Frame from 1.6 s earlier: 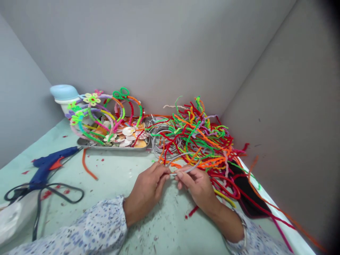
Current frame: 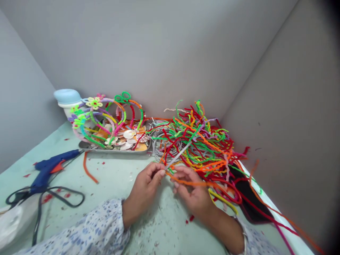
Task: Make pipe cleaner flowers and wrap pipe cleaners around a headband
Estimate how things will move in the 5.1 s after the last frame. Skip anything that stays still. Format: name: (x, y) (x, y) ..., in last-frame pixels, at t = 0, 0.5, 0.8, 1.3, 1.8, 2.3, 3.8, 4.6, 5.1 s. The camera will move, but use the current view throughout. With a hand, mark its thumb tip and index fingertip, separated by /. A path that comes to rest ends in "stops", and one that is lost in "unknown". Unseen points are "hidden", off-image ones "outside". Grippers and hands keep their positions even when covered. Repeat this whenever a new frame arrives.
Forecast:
thin silver headband: (181, 153) (189, 171) (188, 171) (190, 173) (194, 177) (194, 178) (194, 178) (193, 181) (192, 173)
orange pipe cleaner: (195, 184) (206, 215) (208, 218) (208, 218) (203, 219) (211, 216) (185, 158) (187, 171) (183, 163)
left hand: (165, 171)/(167, 173) (171, 181)/(174, 186) (174, 186)/(176, 192) (173, 188)/(176, 186) (170, 183)/(174, 182) (170, 182)/(173, 181) (176, 181)/(172, 184) (175, 182)/(172, 188) (174, 179)/(176, 183)
right hand: (178, 181)/(176, 170) (181, 179)/(178, 180) (180, 179)/(177, 182) (183, 177)/(183, 176) (184, 180)/(183, 179) (184, 180)/(182, 179) (181, 183)/(178, 183) (179, 187)/(176, 186) (184, 176)/(182, 176)

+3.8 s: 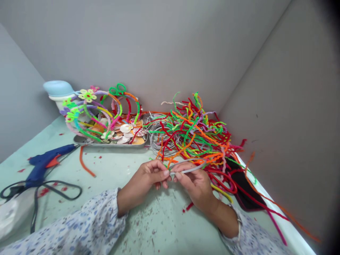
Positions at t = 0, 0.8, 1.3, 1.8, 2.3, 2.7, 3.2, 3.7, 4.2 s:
thin silver headband: (190, 169) (189, 172) (188, 165) (188, 164) (187, 165) (186, 166) (189, 162) stops
orange pipe cleaner: (182, 150) (184, 163) (180, 155) (179, 160) (182, 159) (182, 160) (182, 158) stops
left hand: (173, 172)/(168, 175) (172, 173)/(168, 179) (171, 171)/(172, 174) (170, 173)/(171, 177) (170, 171)/(169, 177) (170, 177)/(169, 180) (168, 169)/(170, 173) (168, 171)/(168, 169) (170, 171)/(173, 168)
right hand: (178, 174)/(174, 174) (176, 178)/(172, 177) (180, 168)/(179, 168) (178, 169)/(176, 168) (177, 171)/(174, 170) (176, 174)/(173, 173) (181, 166)/(179, 166) (179, 166)/(177, 166) (182, 166)/(177, 166)

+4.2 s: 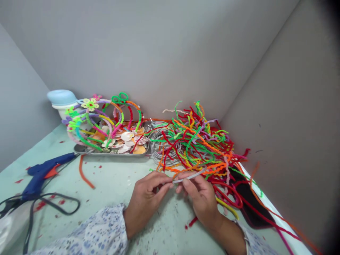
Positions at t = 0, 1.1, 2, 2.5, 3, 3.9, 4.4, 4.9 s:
thin silver headband: (191, 176) (190, 175) (172, 155) (181, 158) (184, 170) (186, 173) (190, 173) (187, 173)
orange pipe cleaner: (187, 170) (186, 173) (181, 177) (200, 213) (206, 229) (207, 236) (199, 234) (190, 233)
left hand: (172, 185)/(176, 181) (169, 183)/(173, 187) (163, 173)/(163, 176) (172, 181)/(171, 184) (179, 193)/(176, 192) (180, 191)/(178, 201) (178, 190)/(177, 192) (172, 184)/(172, 190)
right hand: (185, 180)/(180, 179) (188, 178)/(181, 178) (166, 217)/(163, 213) (184, 180)/(178, 173) (179, 183)/(178, 183) (179, 183)/(178, 187) (185, 178)/(183, 180) (177, 185)/(172, 182)

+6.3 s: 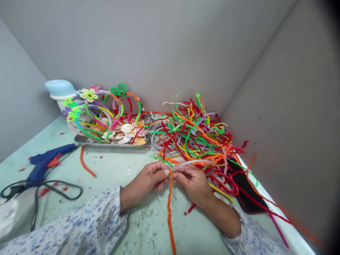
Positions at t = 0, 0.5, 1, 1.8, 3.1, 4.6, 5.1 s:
orange pipe cleaner: (169, 212) (153, 162) (150, 167) (165, 152) (168, 152) (172, 153) (176, 154)
left hand: (173, 171)/(168, 177) (173, 174)/(168, 176) (173, 174)/(169, 177) (175, 176)/(171, 183) (173, 172)/(170, 181) (172, 178)/(170, 174) (172, 179)/(174, 177)
right hand: (173, 173)/(170, 173) (173, 174)/(172, 175) (173, 174)/(172, 174) (175, 175)/(174, 177) (180, 174)/(177, 175) (179, 174)/(177, 174) (178, 175)/(177, 179)

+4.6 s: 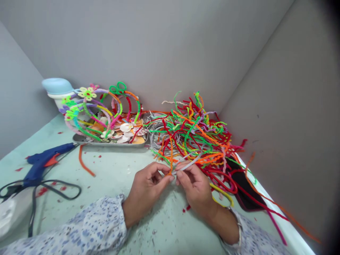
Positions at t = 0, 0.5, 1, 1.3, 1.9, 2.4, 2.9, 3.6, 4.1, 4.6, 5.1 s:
thin silver headband: (189, 164) (189, 163) (189, 165) (180, 152) (176, 148) (180, 152) (179, 152) (186, 163) (187, 163) (190, 169) (190, 169)
orange pipe cleaner: (172, 152) (176, 153) (181, 160) (183, 163) (191, 173) (201, 180) (189, 200) (195, 212) (196, 211) (175, 218) (170, 218)
left hand: (171, 177)/(170, 173) (172, 177)/(173, 175) (170, 175)/(172, 176) (167, 167)/(167, 167) (168, 168)/(166, 168) (171, 169)/(171, 166) (168, 169)/(169, 168) (173, 178)/(176, 180) (176, 181)/(176, 179) (171, 175)/(171, 175) (172, 175)/(172, 176)
right hand: (179, 173)/(177, 172) (178, 174)/(177, 178) (178, 175)/(176, 173) (179, 172)/(175, 174) (170, 174)/(169, 168) (176, 171)/(174, 173) (172, 176)/(170, 174) (179, 169)/(176, 173) (180, 169)/(177, 171) (181, 172)/(180, 172) (182, 172)/(180, 174)

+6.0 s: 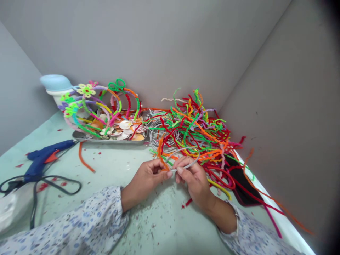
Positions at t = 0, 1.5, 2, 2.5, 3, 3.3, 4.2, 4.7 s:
thin silver headband: (188, 165) (186, 165) (187, 163) (188, 163) (189, 164) (188, 165) (185, 162) (174, 146)
orange pipe cleaner: (160, 153) (165, 149) (169, 149) (170, 149) (172, 151) (179, 156) (180, 157) (181, 161)
left hand: (174, 173)/(170, 173) (171, 167)/(163, 179) (168, 163)/(168, 175) (169, 172)/(172, 168) (169, 170)/(173, 167) (169, 170)/(172, 169) (167, 166)/(170, 166) (163, 160)/(162, 160)
right hand: (179, 167)/(179, 171) (178, 169)/(177, 174) (180, 165)/(179, 169) (181, 164)/(179, 167) (180, 167)/(179, 168) (180, 169)/(178, 169) (186, 162)/(180, 170) (172, 171)/(165, 176)

